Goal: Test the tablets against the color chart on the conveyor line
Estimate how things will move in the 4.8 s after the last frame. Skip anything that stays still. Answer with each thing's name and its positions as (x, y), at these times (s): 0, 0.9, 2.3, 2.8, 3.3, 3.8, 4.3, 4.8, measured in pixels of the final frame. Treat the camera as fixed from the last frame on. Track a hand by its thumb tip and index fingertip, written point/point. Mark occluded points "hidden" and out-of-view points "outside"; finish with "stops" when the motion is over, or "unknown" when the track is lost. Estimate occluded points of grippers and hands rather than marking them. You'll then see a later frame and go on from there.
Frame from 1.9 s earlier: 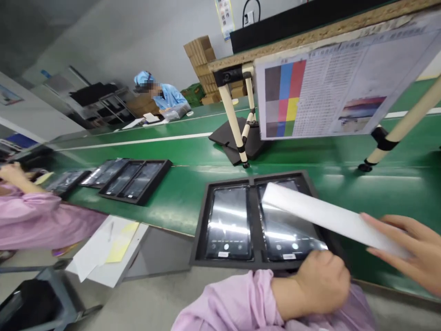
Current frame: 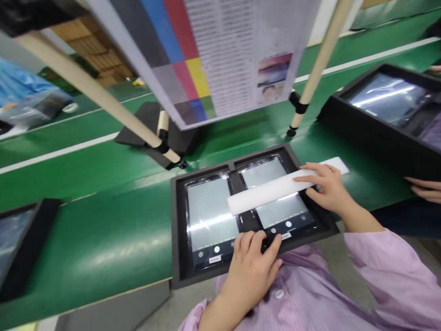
white foam strip: (288, 186) (359, 194) (350, 189) stops
black tablet: (211, 221) (211, 221) (216, 226) (213, 222) (204, 210) (238, 204) (233, 216) (253, 281)
black tablet: (276, 196) (276, 196) (291, 207) hidden hidden hidden hidden hidden
black foam tray: (244, 211) (244, 211) (255, 221) (273, 304) stops
left hand: (275, 254)/(277, 238) (280, 255)/(280, 236) (183, 262)/(177, 248) unknown
right hand: (307, 184)/(295, 181) (374, 198)/(358, 192) (307, 202)/(309, 178) (294, 216)/(289, 189) (364, 233)/(270, 207) (337, 211)/(271, 215) (338, 215)/(266, 213) (403, 263)/(307, 157)

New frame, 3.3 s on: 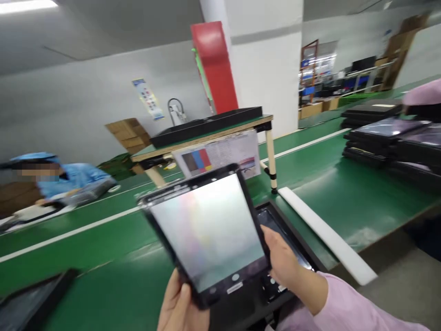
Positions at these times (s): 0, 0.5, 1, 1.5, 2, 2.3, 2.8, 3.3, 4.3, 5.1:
black tablet: (209, 235) (219, 227) (215, 230) (220, 246) (224, 259) (218, 266) (211, 269) (184, 289) stops
black tablet: (284, 244) (284, 244) (284, 244) (284, 244) (284, 244) (284, 244) (284, 244) (284, 244) (234, 237) (226, 233)
left hand: (184, 285)/(177, 264) (233, 273)/(177, 261) (236, 270)/(175, 263) (188, 282)/(191, 256) (198, 286)/(199, 266) (192, 282)/(193, 268) (189, 286)/(186, 275) (267, 277)/(251, 254) (238, 279)/(200, 255) (239, 275)/(182, 266)
right hand: (263, 229)/(239, 231) (258, 224)/(241, 237) (257, 225)/(239, 236) (264, 231)/(247, 204) (256, 230)/(247, 194) (269, 220)/(265, 207) unknown

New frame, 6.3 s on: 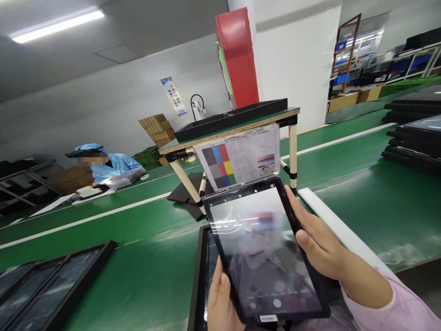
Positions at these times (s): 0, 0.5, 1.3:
black tablet: (265, 253) (283, 252) (286, 247)
left hand: (220, 274)/(221, 255) (259, 251)/(257, 240) (216, 275)/(220, 260)
right hand: (295, 230)/(286, 187) (313, 203)/(303, 192) (290, 238)/(280, 233)

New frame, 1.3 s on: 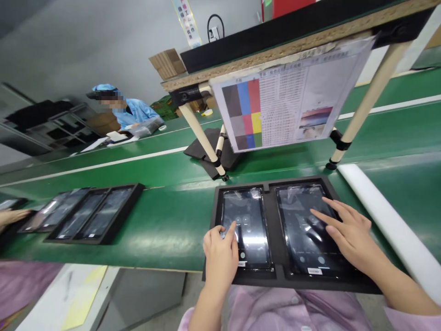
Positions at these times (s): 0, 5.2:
left hand: (229, 236)/(234, 223) (225, 282)/(231, 263)

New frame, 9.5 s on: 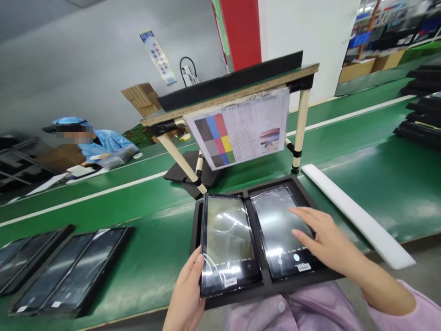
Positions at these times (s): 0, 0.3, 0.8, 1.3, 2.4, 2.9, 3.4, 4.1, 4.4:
black tablet: (229, 244) (228, 230) (246, 198) (247, 199) (256, 233) (259, 239) (246, 237) (223, 248) (223, 248)
left hand: (205, 251)/(206, 246) (190, 261)/(194, 242) (225, 250)/(207, 222) (252, 243)/(197, 230) (214, 254)/(205, 234) (213, 263)/(208, 241) (202, 259)/(202, 238) (201, 246)/(196, 234) (241, 262)/(240, 240)
right hand: (295, 227)/(287, 211) (275, 237)/(261, 210) (290, 206)/(265, 205) (288, 207)/(268, 212) (298, 234)/(286, 176) (290, 226)/(287, 169) (305, 198)/(293, 178) (310, 221)/(304, 216) (296, 224)/(299, 200)

